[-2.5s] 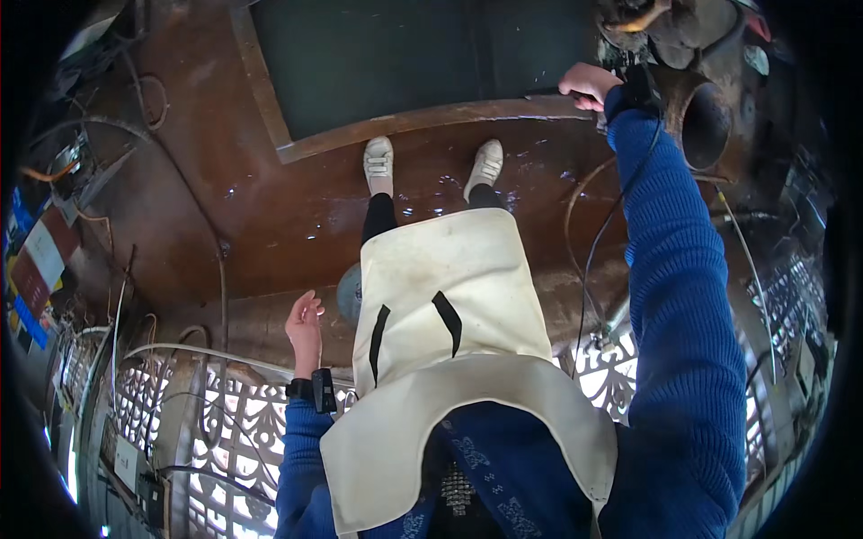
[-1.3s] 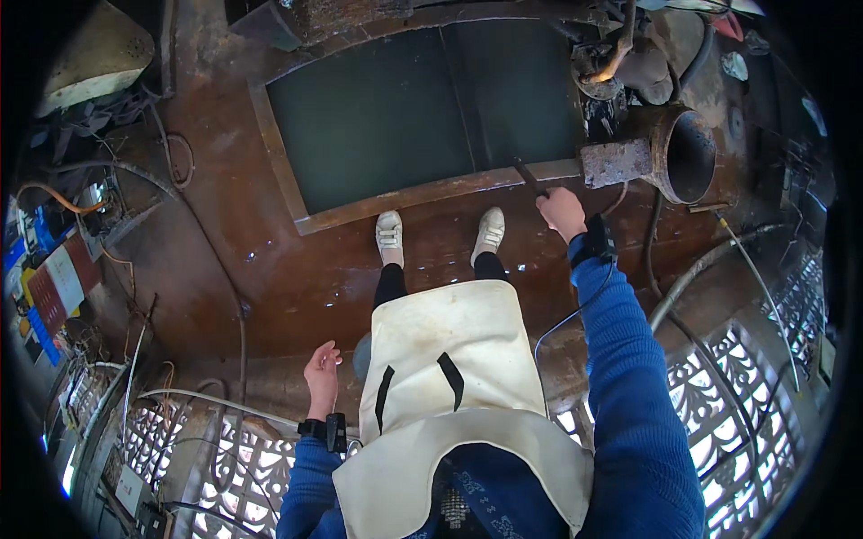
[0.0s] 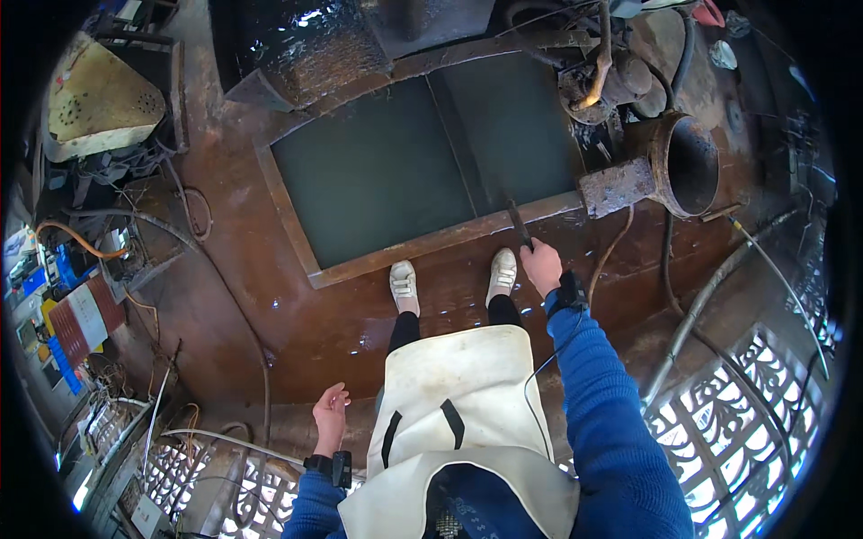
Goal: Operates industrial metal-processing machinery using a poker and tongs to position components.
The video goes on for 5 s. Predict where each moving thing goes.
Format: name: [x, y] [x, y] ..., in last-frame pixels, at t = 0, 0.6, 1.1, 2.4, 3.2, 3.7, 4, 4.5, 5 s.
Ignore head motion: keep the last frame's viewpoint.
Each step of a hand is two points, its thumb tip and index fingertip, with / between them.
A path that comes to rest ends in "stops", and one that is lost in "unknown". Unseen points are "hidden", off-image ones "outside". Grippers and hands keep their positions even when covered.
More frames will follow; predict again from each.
long-handled metal shovel: [510, 205] [506, 197] [506, 198] [500, 168] [503, 167] [501, 164] [500, 162] [498, 158] [498, 154]
left hand: [340, 396]/[343, 386] [339, 384]/[341, 374] [336, 375]/[339, 366] stops
right hand: [526, 247]/[532, 245] [519, 245]/[527, 236] [511, 234]/[519, 225] [500, 184]/[510, 184] [508, 196]/[518, 195] [508, 202]/[518, 198] [509, 205]/[520, 200] stops

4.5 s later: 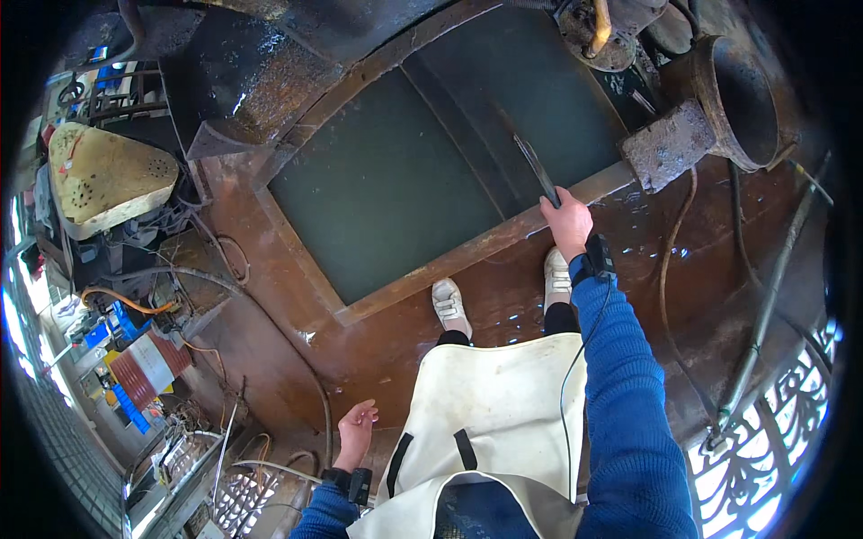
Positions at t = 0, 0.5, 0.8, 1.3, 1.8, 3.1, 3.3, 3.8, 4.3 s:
long-handled metal shovel: [516, 139] [515, 135] [514, 129] [516, 132] [514, 132] [496, 122] [493, 129] [697, 180] [792, 178]
left hand: [370, 412]/[374, 404] [369, 413]/[373, 404] [368, 413]/[373, 405] [364, 409]/[369, 400] [363, 406]/[367, 397] [357, 414]/[363, 400] [351, 418]/[356, 403] [357, 418]/[365, 404] [369, 430]/[373, 416]
right hand: [545, 199]/[557, 190] [547, 203]/[558, 193] [551, 207]/[560, 197] [555, 216]/[562, 208] [559, 224]/[567, 213] [568, 245]/[574, 231] [574, 269]/[583, 251] [692, 379]/[694, 359] [802, 259]/[805, 258]

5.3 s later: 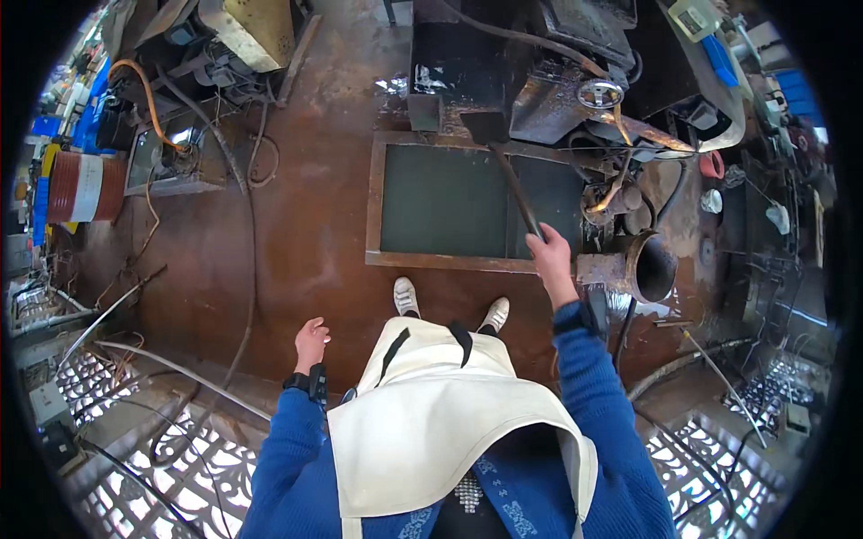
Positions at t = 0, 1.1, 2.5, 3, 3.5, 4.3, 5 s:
long-handled metal shovel: [508, 172] [482, 102] [484, 34] [487, 26] [486, 30] [459, 127] [649, 300]
left hand: [325, 331]/[325, 323] [230, 253]/[234, 248] [252, 167]/[258, 164] [248, 166]/[253, 164] [247, 167]/[252, 165] [280, 174]/[287, 170] [340, 193]/[347, 191]
right hand: [531, 238]/[537, 227] [483, 147]/[488, 148] [467, 61]/[479, 68] [480, 54]/[487, 57] [474, 69]/[485, 70] [444, 215]/[449, 220] [601, 336]/[602, 345]

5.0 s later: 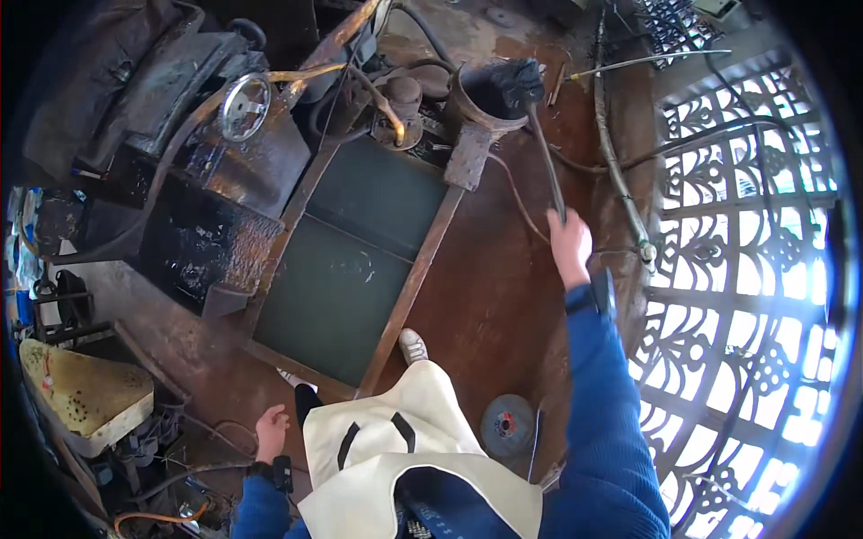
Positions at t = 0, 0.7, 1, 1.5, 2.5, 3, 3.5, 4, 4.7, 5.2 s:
long-handled metal shovel: [538, 132] [515, 135] [369, 252] [242, 284] [190, 263] [177, 243] [188, 239] [232, 266] [513, 126] [487, 139]
left hand: [283, 419]/[283, 410] [278, 441]/[276, 432] [268, 434]/[267, 426] [265, 470]/[264, 462] [260, 459]/[260, 452] [263, 469]/[262, 462] [256, 476]/[256, 468] [260, 461]/[260, 452] [283, 429]/[283, 420] [277, 439]/[275, 430]
right hand: [550, 216]/[561, 217] [540, 201]/[536, 211] [479, 366]/[473, 362] [323, 337]/[326, 329] [247, 285]/[255, 286] [236, 264]/[242, 263] [252, 266]/[261, 259] [326, 318]/[335, 314] [521, 190]/[533, 197] [514, 233]/[511, 239]

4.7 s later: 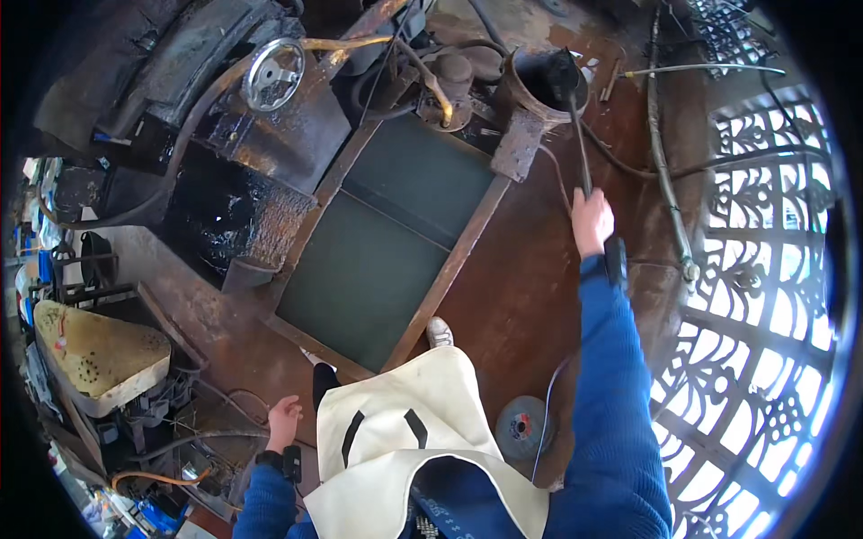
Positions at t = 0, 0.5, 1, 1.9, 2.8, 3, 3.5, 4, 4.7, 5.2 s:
long-handled metal shovel: [577, 124] [551, 135] [240, 272] [160, 309] [201, 271] [190, 254] [196, 232] [201, 228] [412, 237] [582, 122]
left hand: [296, 409]/[297, 399] [288, 417]/[287, 408] [272, 402]/[272, 392] [249, 417]/[249, 409] [264, 435]/[264, 427] [262, 444]/[262, 436] [252, 445]/[252, 438] [254, 448]/[253, 439] [272, 410]/[275, 400] [291, 426]/[290, 415]
right hand: [578, 195]/[589, 204] [569, 243]/[564, 249] [350, 385]/[349, 333] [150, 311]/[160, 291] [254, 304]/[253, 280] [243, 289]/[241, 267] [243, 265]/[248, 246] [261, 269]/[264, 254] [481, 361]/[491, 340] [580, 170]/[586, 170]

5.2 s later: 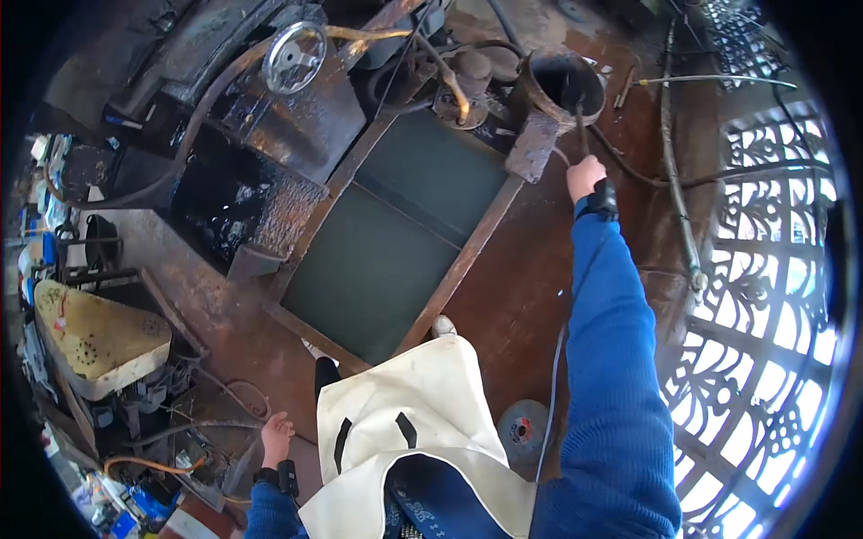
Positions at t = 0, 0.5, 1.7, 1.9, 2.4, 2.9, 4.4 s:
long-handled metal shovel: [580, 119] [473, 253] [171, 253] [162, 244] [166, 207] [197, 156] [180, 156]
left hand: [287, 426]/[286, 414] [276, 425]/[274, 415] [151, 411]/[152, 402] [132, 389]/[134, 381] [124, 353]/[127, 347] [132, 361]/[135, 357] [141, 356]/[144, 350]
right hand: [578, 166]/[584, 166] [530, 373]/[528, 357] [201, 315]/[208, 288] [173, 313]/[186, 293] [162, 265]/[175, 254] [200, 196]/[215, 185] [193, 193]/[203, 184]

